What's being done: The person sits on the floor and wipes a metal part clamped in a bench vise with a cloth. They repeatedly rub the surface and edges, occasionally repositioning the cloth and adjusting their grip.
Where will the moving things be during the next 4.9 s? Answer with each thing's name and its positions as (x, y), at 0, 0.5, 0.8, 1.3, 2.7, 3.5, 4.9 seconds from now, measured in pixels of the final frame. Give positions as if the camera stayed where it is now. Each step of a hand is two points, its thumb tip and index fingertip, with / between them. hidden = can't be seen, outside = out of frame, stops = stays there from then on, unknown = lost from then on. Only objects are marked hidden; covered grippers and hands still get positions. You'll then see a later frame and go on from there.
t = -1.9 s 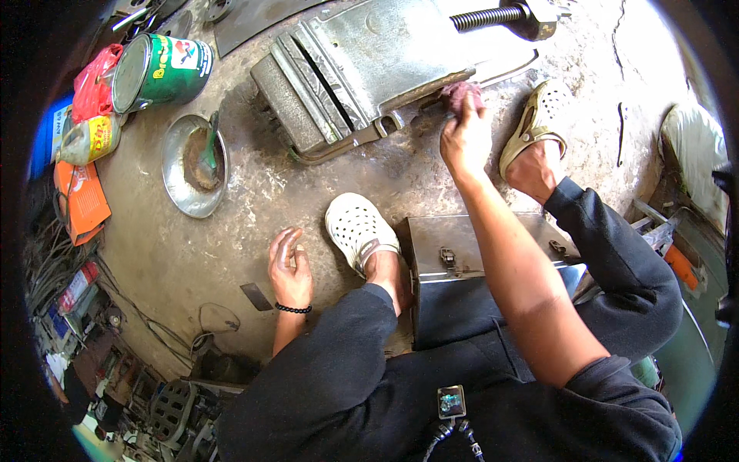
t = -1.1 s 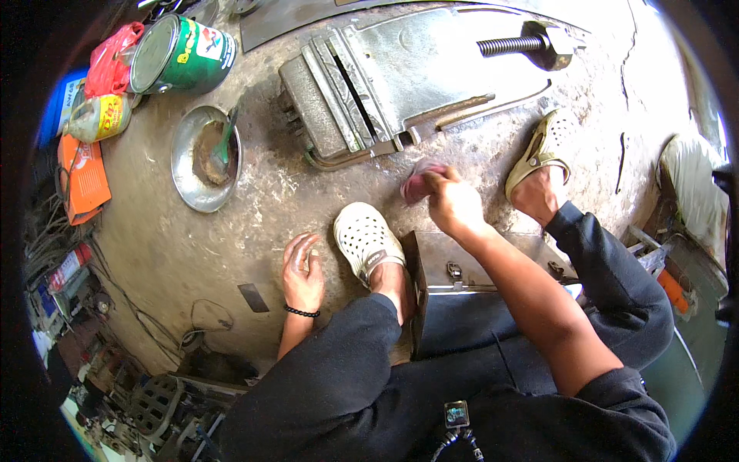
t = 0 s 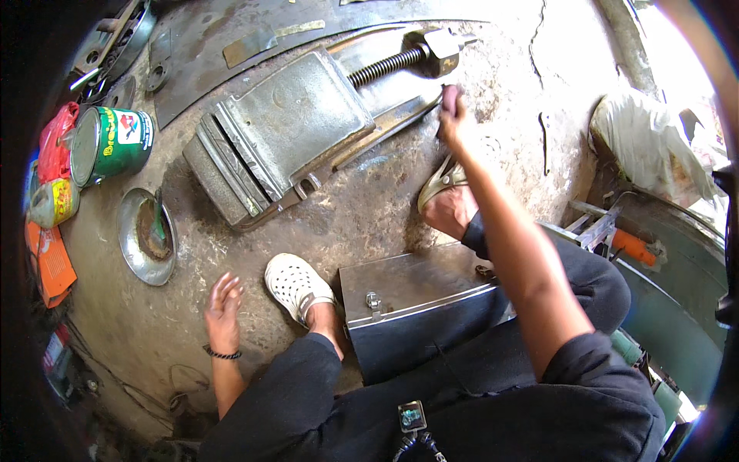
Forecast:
maroon cleaning cloth: (449, 99) (387, 130) (378, 141) (403, 133) (449, 58) (440, 54) (444, 79)
left hand: (237, 291)/(229, 273) (256, 304)/(249, 286) (260, 301)/(254, 283) (194, 275)/(187, 254) (136, 292)/(130, 278) (190, 272)/(182, 252) (239, 271)/(227, 241)
right hand: (438, 110)/(444, 102) (369, 158)/(386, 133) (359, 165)/(374, 137) (421, 144)/(398, 132) (450, 77)/(437, 63) (442, 73)/(427, 55) (461, 102)/(444, 87)

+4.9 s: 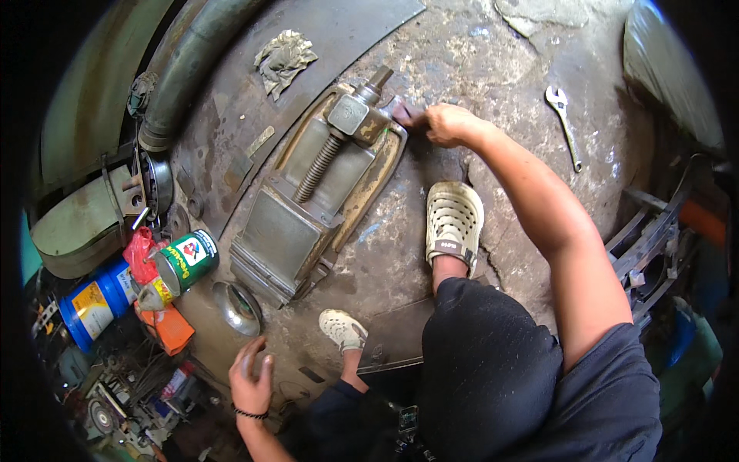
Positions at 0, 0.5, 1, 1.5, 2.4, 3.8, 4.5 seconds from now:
maroon cleaning cloth: (406, 114) (439, 126) (329, 236) (262, 314) (273, 272) (277, 268) (277, 267)
left hand: (259, 359)/(253, 343) (222, 389)/(211, 372) (195, 394)/(187, 375) (258, 320)/(260, 313) (275, 283)/(273, 275) (280, 284)/(283, 278) (281, 285)/(282, 282)
right hand: (434, 132)/(414, 119) (456, 123)/(440, 115) (278, 228)/(211, 187) (227, 264)/(211, 249) (247, 244)/(227, 229) (249, 247)/(234, 231) (250, 247)/(238, 233)

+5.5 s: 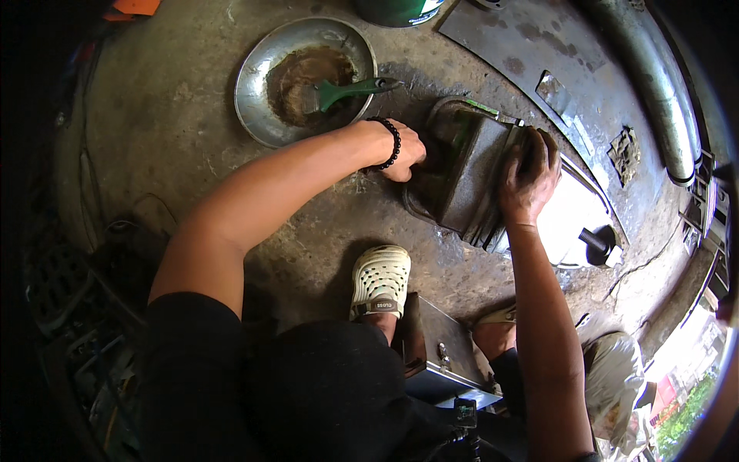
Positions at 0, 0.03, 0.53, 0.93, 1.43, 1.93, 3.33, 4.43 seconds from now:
maroon cleaning cloth: (428, 156) (428, 157) (382, 164) (426, 160) (429, 159) (425, 150) (386, 187) (405, 161)
left hand: (402, 170)/(400, 161) (402, 169)/(399, 160) (375, 169)/(384, 156) (411, 171)/(416, 162) (412, 169)/(406, 162) (417, 155)/(412, 141) (413, 155)/(391, 149) (405, 152)/(397, 148)

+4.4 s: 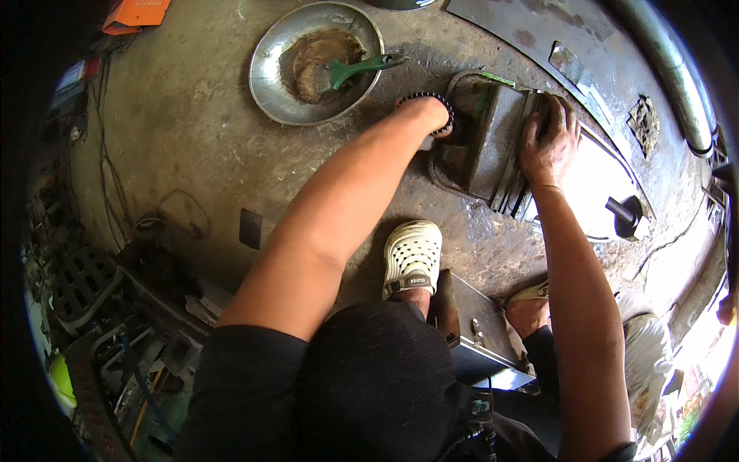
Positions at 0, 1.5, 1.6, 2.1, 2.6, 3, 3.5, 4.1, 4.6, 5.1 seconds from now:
maroon cleaning cloth: (430, 141) (430, 148) (427, 154) (424, 137) (446, 126) (433, 147) (390, 162) (418, 149) (431, 156) (440, 170)
left hand: (428, 132)/(420, 130) (446, 125)/(433, 119) (441, 127)/(431, 121) (428, 128)/(423, 121) (443, 135)/(427, 124) (433, 133)/(427, 129) (413, 140)/(393, 134) (443, 136)/(423, 130) (431, 161)/(423, 162) (457, 189)/(441, 159)

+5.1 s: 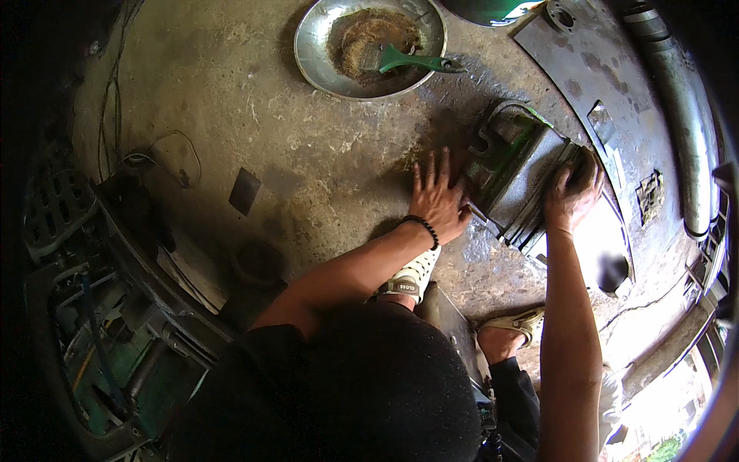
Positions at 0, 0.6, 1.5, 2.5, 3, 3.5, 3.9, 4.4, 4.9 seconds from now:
maroon cleaning cloth: (456, 185) (458, 181) (455, 180) (462, 169) (439, 167) (454, 171) (458, 173) (448, 184) (463, 189)
left hand: (468, 208)/(461, 174) (463, 202)/(460, 184) (457, 205)/(460, 179) (465, 197)/(464, 186) (428, 199)/(441, 168) (438, 193)/(459, 166) (450, 192)/(450, 182) (446, 214)/(440, 208) (450, 208)/(453, 188)

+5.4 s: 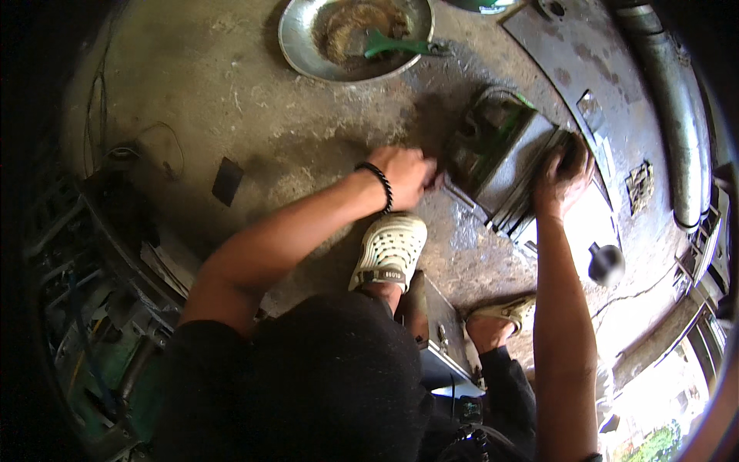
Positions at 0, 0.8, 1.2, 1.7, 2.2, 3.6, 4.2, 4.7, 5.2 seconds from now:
maroon cleaning cloth: (432, 176) (401, 164) (450, 178) (491, 233) (412, 159) (450, 104) (469, 124) (466, 120) (429, 102)
left hand: (419, 185)/(423, 170) (396, 195)/(412, 169) (437, 202)/(456, 175) (463, 252)/(483, 238) (384, 171)/(401, 157) (425, 115)/(440, 95) (446, 130)/(448, 127) (444, 142)/(438, 138) (408, 117)/(409, 112)

